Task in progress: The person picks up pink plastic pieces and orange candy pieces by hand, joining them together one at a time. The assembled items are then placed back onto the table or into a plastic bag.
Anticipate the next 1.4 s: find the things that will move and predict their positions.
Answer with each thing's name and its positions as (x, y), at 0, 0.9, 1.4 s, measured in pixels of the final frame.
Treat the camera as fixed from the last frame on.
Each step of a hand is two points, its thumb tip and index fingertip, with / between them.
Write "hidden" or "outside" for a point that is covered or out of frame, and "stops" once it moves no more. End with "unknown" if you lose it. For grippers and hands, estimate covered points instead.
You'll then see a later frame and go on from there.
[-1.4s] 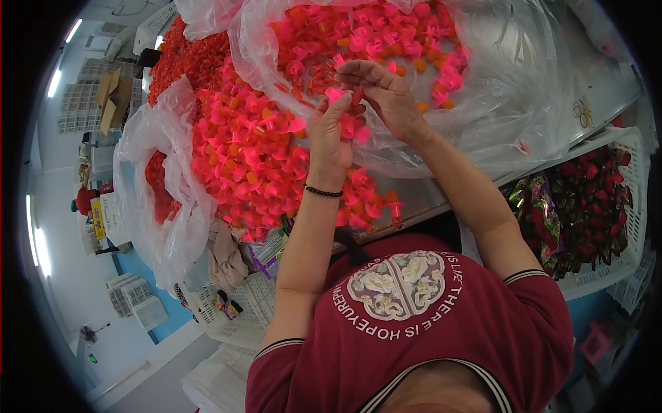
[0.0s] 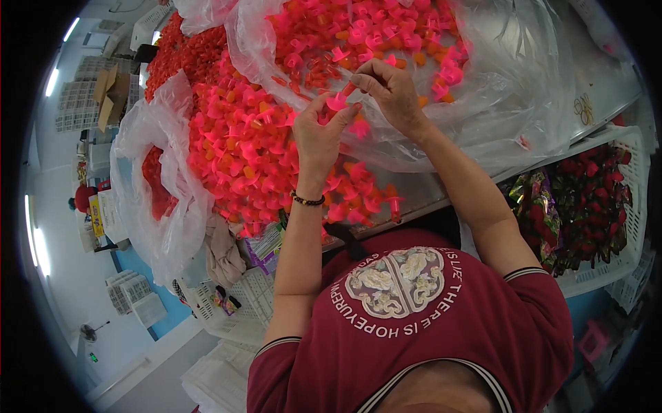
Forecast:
pink plastic pacifier-shaped candy piece: (337, 102) (338, 116) hidden
left hand: (356, 107)/(346, 100) (346, 124)/(332, 103) (238, 150)/(217, 138)
right hand: (356, 75)/(357, 80) (341, 98)/(352, 109) (355, 103)/(356, 98)

